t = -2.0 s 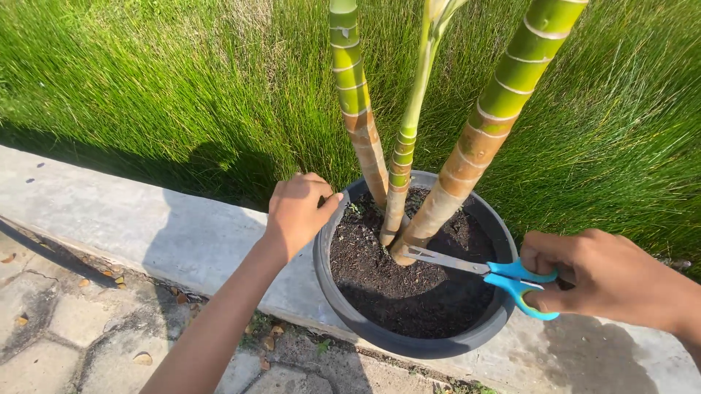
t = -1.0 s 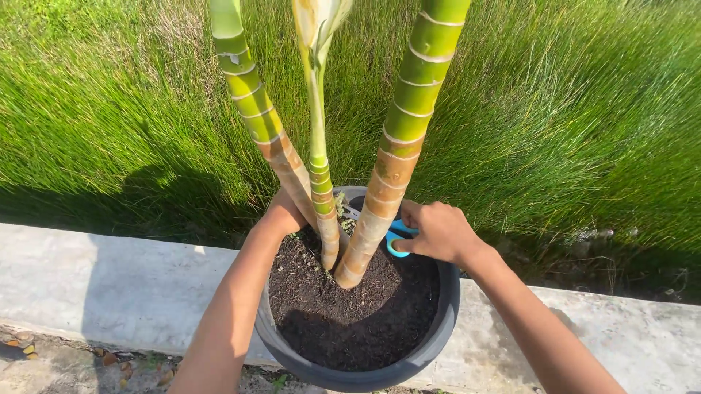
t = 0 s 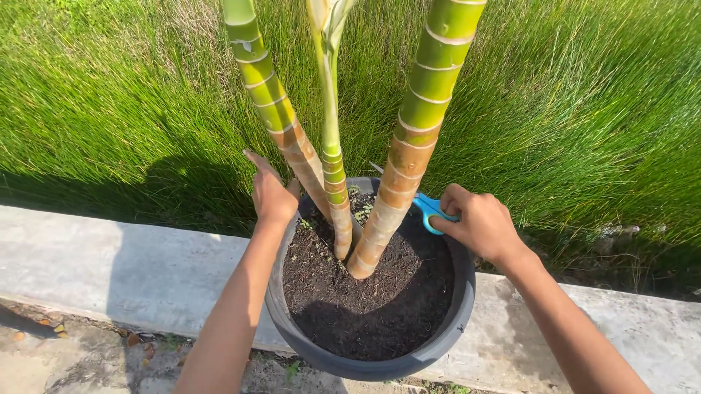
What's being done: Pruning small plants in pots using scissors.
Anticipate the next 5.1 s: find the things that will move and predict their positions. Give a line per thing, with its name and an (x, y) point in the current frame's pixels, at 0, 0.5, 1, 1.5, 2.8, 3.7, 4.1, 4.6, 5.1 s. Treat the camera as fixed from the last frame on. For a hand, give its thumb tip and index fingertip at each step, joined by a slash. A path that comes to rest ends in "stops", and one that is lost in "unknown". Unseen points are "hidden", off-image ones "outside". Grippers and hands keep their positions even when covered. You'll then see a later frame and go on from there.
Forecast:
blue-handled scissors: (418, 200) (440, 217) (456, 243) (467, 231) (460, 211) (486, 179) (453, 194) (480, 193) (462, 212)
left hand: (299, 180)/(269, 168) (324, 219)/(319, 208) (426, 279)/(412, 272) (420, 272)/(407, 277) (369, 248)/(359, 258) (419, 274)/(404, 279) (416, 253)/(414, 251) (353, 213)/(346, 206) (389, 158)/(391, 150)
right hand: (430, 227)/(446, 209) (447, 242)/(470, 217) (461, 274)/(496, 259) (474, 263)/(498, 248) (473, 244)/(493, 231) (492, 205)/(502, 193) (476, 219)/(467, 189) (514, 215)/(492, 188) (485, 237)/(478, 207)

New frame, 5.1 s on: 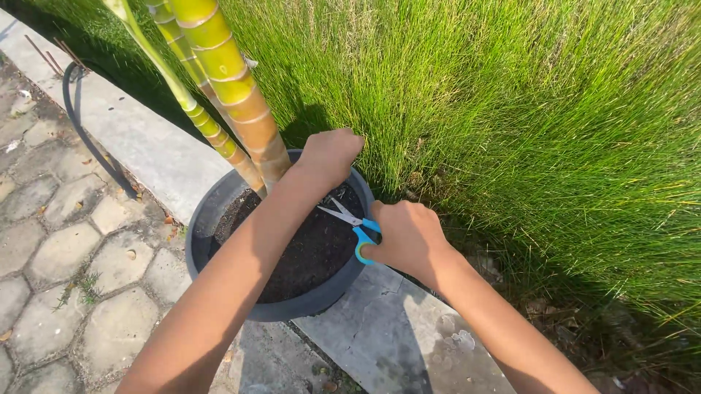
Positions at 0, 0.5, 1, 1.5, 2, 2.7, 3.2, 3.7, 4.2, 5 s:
blue-handled scissors: (358, 223) (342, 217) (339, 224) (350, 207) (364, 189) (337, 208) (345, 177) (365, 219) (330, 233) (333, 229)
left hand: (344, 159)/(354, 152) (240, 195)/(214, 172) (252, 190)/(213, 169) (252, 189)/(214, 168) (254, 189)/(217, 168) stops
right hand: (366, 252)/(382, 225) (347, 242)/(366, 220) (342, 248)/(360, 230) (356, 238)/(375, 220) (362, 215)/(390, 190) (346, 232)/(361, 214) (353, 201)/(366, 184) (363, 254)/(397, 238) (330, 262)/(360, 249) (341, 255)/(359, 240)

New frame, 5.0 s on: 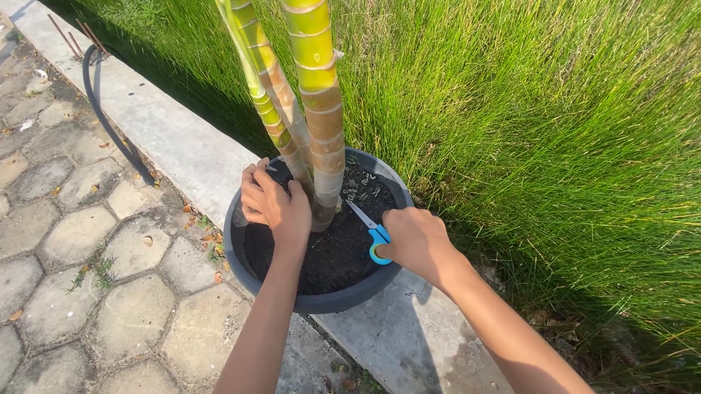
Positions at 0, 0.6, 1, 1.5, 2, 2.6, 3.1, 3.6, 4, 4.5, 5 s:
blue-handled scissors: (373, 228) (443, 171) (411, 223) (397, 222) (404, 190) (363, 195) (381, 188) (457, 177) (503, 179) outside outside
left hand: (293, 186)/(266, 161) (296, 187)/(268, 163) (296, 188)/(269, 163) (296, 187)/(269, 163) (293, 188)/(267, 163) (294, 191)/(268, 167) (295, 192)/(268, 166) (312, 194)/(281, 171) (335, 181)/(341, 197) outside outside
right hand: (380, 254)/(398, 240) (437, 173)/(439, 196) (415, 256)/(435, 239) (404, 249)/(425, 232) (413, 217)/(418, 196) (358, 219)/(384, 208) (385, 213)/(395, 202) (451, 191)/(448, 212) (497, 209)/(492, 216) outside unknown

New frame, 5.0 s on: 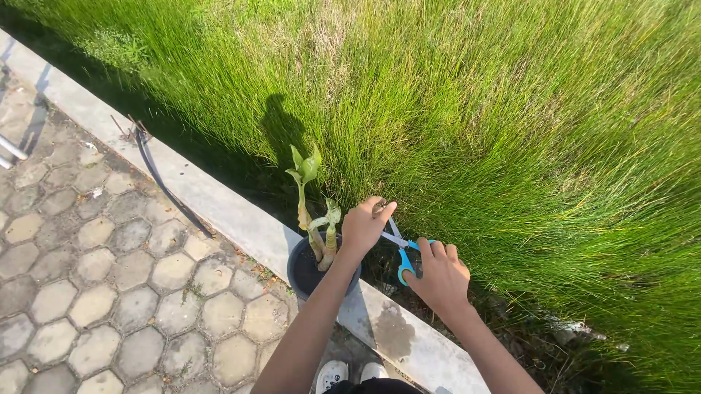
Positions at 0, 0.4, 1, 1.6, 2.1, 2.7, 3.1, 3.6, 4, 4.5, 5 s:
blue-handled scissors: (403, 244) (426, 249) (439, 228) (394, 211) (394, 219) (379, 187) (383, 193) (372, 218) (390, 218) (418, 230) (399, 245)
left hand: (389, 202)/(380, 199) (372, 193)/(375, 202) (360, 193)/(362, 194) (337, 209)/(337, 230) (358, 225)/(362, 233) (332, 179)/(333, 167) (331, 167)/(333, 167) (353, 224)/(353, 212) (352, 199)/(355, 207) (349, 195)/(351, 185) (361, 186)/(359, 190)
right hand: (405, 274)/(422, 242) (427, 279)/(444, 252) (413, 235)/(426, 238) (365, 216)/(386, 218) (383, 232)/(397, 227) (359, 197)/(372, 200) (370, 208)/(382, 204) (362, 235)/(375, 225) (378, 234)/(391, 226) (394, 234)/(402, 240) (378, 252)/(386, 255)

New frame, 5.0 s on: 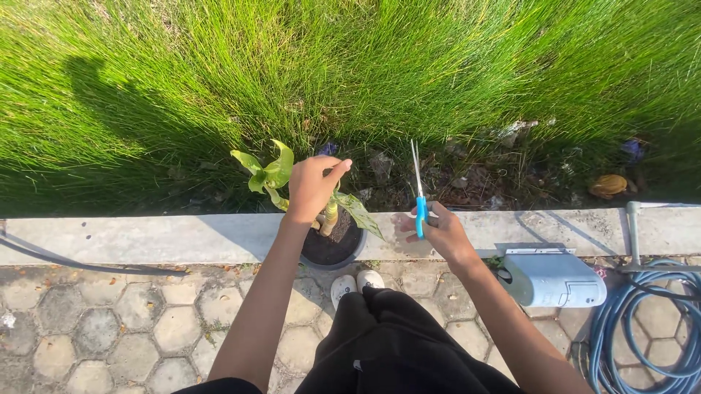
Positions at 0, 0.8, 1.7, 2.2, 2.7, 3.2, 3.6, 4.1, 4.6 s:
blue-handled scissors: (421, 198) (369, 189) (418, 187) (388, 183) (440, 167) (432, 182) (399, 168) (346, 153) (342, 155)
left hand: (348, 163)/(345, 168) (358, 175)/(350, 182) (376, 201)/(355, 216) (318, 163)/(324, 174) (298, 209)/(286, 210) (303, 190)/(303, 189) (301, 179)/(305, 189) (320, 185)/(322, 180) (339, 185)/(334, 184)
right hand: (408, 219)/(412, 214) (359, 216)/(365, 203) (396, 207)/(405, 202) (374, 210)/(381, 204) (414, 186)/(416, 185) (418, 204)/(428, 198) (381, 189)/(394, 185) (347, 178)/(349, 164) (344, 180)/(346, 164)

